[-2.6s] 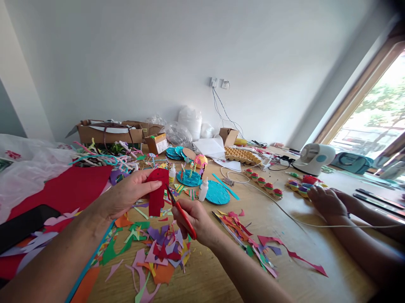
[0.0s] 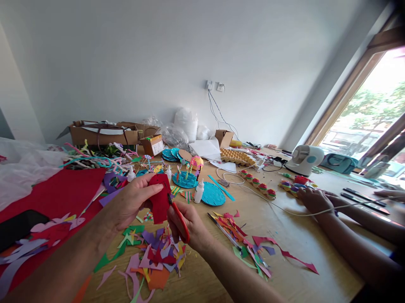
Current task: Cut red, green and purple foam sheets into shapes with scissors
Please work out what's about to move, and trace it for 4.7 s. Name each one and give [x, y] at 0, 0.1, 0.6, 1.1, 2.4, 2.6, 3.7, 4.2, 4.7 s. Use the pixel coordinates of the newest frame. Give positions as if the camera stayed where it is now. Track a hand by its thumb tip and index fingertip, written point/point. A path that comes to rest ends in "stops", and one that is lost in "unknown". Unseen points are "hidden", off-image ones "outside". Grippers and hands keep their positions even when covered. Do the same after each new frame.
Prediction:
small red foam piece: [159, 196] [160, 196] [161, 199] [160, 200] [159, 204] [159, 204] [160, 205] [157, 209] [152, 211]

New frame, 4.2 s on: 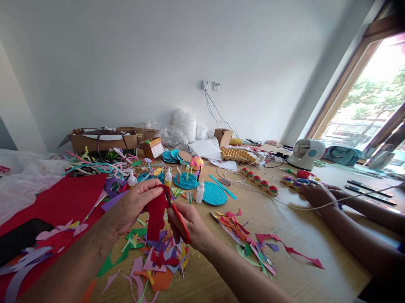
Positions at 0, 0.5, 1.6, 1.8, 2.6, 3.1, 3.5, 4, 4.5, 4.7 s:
red-handled scissors: [177, 215] [176, 215] [173, 218] [174, 219] [172, 221] [173, 224] [175, 226] [178, 230] [189, 199] [177, 201]
small red foam piece: [156, 211] [151, 213] [136, 222] [135, 224] [126, 231] [127, 232] [124, 236] [125, 239] [137, 230] [141, 229]
left hand: [166, 189]/[163, 193] [165, 190]/[162, 192] [159, 197]/[156, 202] [159, 200]/[154, 207] [155, 205]/[145, 215] [154, 210]/[151, 219] [152, 215]/[146, 225] [149, 219]/[144, 228] [154, 223]/[157, 224] [158, 225]/[158, 229]
right hand: [165, 207]/[171, 222] [165, 211]/[172, 224] [163, 217]/[174, 230] [163, 218]/[172, 230] [163, 224]/[177, 231] [163, 225]/[178, 233] [165, 229]/[179, 235] [168, 235]/[184, 239] [173, 216]/[182, 209] [162, 220]/[170, 209]

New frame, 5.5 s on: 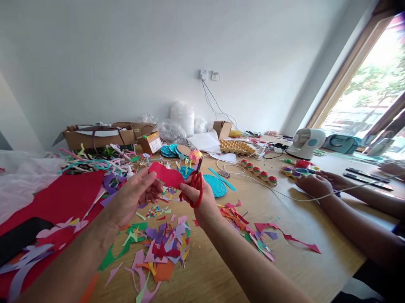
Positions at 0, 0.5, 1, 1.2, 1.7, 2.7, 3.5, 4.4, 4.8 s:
red-handled scissors: [197, 180] [191, 185] [185, 210] [182, 215] stops
small red foam piece: [166, 175] [152, 179] [143, 176] [142, 176] [146, 181] [149, 185] stops
left hand: [159, 173]/[158, 180] [167, 185]/[165, 200] [163, 181]/[165, 188] [163, 180]/[165, 187] [166, 182]/[168, 184] [167, 186]/[169, 187] [168, 186]/[169, 190] stops
right hand: [181, 184]/[188, 183] [175, 188]/[179, 191] [174, 201]/[178, 220] [169, 209]/[175, 226] [170, 205]/[174, 222] [169, 205]/[178, 221] [169, 207]/[177, 220] [169, 208]/[177, 219] [169, 210]/[177, 220]

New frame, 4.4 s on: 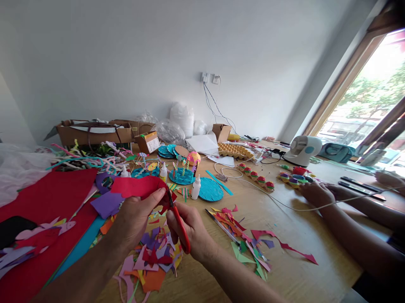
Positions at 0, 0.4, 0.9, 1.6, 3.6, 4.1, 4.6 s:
left hand: [164, 190]/[165, 193] [164, 190]/[166, 195] [163, 189]/[168, 192] [163, 189]/[169, 195] [158, 194]/[161, 201] [159, 194]/[158, 206] [159, 194]/[160, 204]

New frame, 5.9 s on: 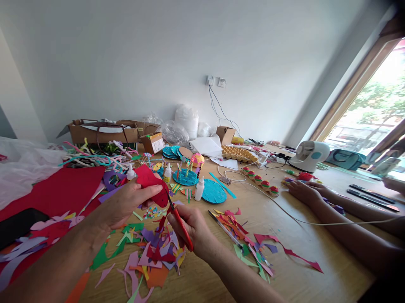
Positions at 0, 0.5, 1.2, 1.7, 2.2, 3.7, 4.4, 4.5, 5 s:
red-handled scissors: [178, 219] [182, 220] [183, 220] [183, 219] [183, 220] [177, 223] [177, 224] [179, 225] [179, 237]
small red foam piece: [152, 183] [156, 186] [159, 190] [158, 190] [158, 190] [152, 193] [149, 194] [144, 189] [155, 187]
left hand: [163, 188]/[159, 194] [169, 188]/[160, 199] [172, 189]/[167, 199] [171, 189]/[168, 196] [170, 187]/[167, 194] [164, 193]/[157, 201] [162, 198]/[157, 201] [159, 197]/[155, 200] [157, 196]/[157, 193]
right hand: [165, 215]/[169, 227] [170, 210]/[173, 227] [171, 209]/[171, 226] [171, 209]/[173, 227] [171, 210]/[175, 228] [162, 221]/[170, 232] [163, 219]/[170, 233] [167, 220]/[172, 237] [170, 238]/[177, 261]

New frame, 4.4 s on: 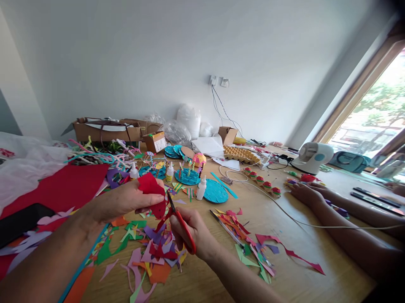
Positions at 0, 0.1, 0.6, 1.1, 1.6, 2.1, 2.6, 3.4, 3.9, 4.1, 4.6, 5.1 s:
red-handled scissors: [180, 222] [182, 223] [183, 234] [196, 241] [203, 233] [212, 188] [212, 182] [189, 223] [189, 220] [188, 218] stops
small red foam piece: [153, 192] [149, 187] [159, 185] [170, 187] [181, 203] [178, 195] [181, 179] [174, 177] [177, 180] stops
left hand: [166, 196]/[161, 199] [164, 194]/[159, 197] [162, 193]/[162, 191] [166, 192]/[167, 195] [179, 205]/[181, 207] [174, 204]/[173, 206] [172, 181]/[169, 190] [171, 182]/[170, 186] [173, 185]/[174, 189] stops
right hand: [167, 216]/[173, 231] [171, 218]/[176, 235] [174, 235]/[181, 258] [184, 248]/[194, 272] [198, 232]/[200, 256] [193, 193]/[196, 190] [193, 183]/[198, 179] [176, 223]/[187, 240] [174, 216]/[186, 232] stops

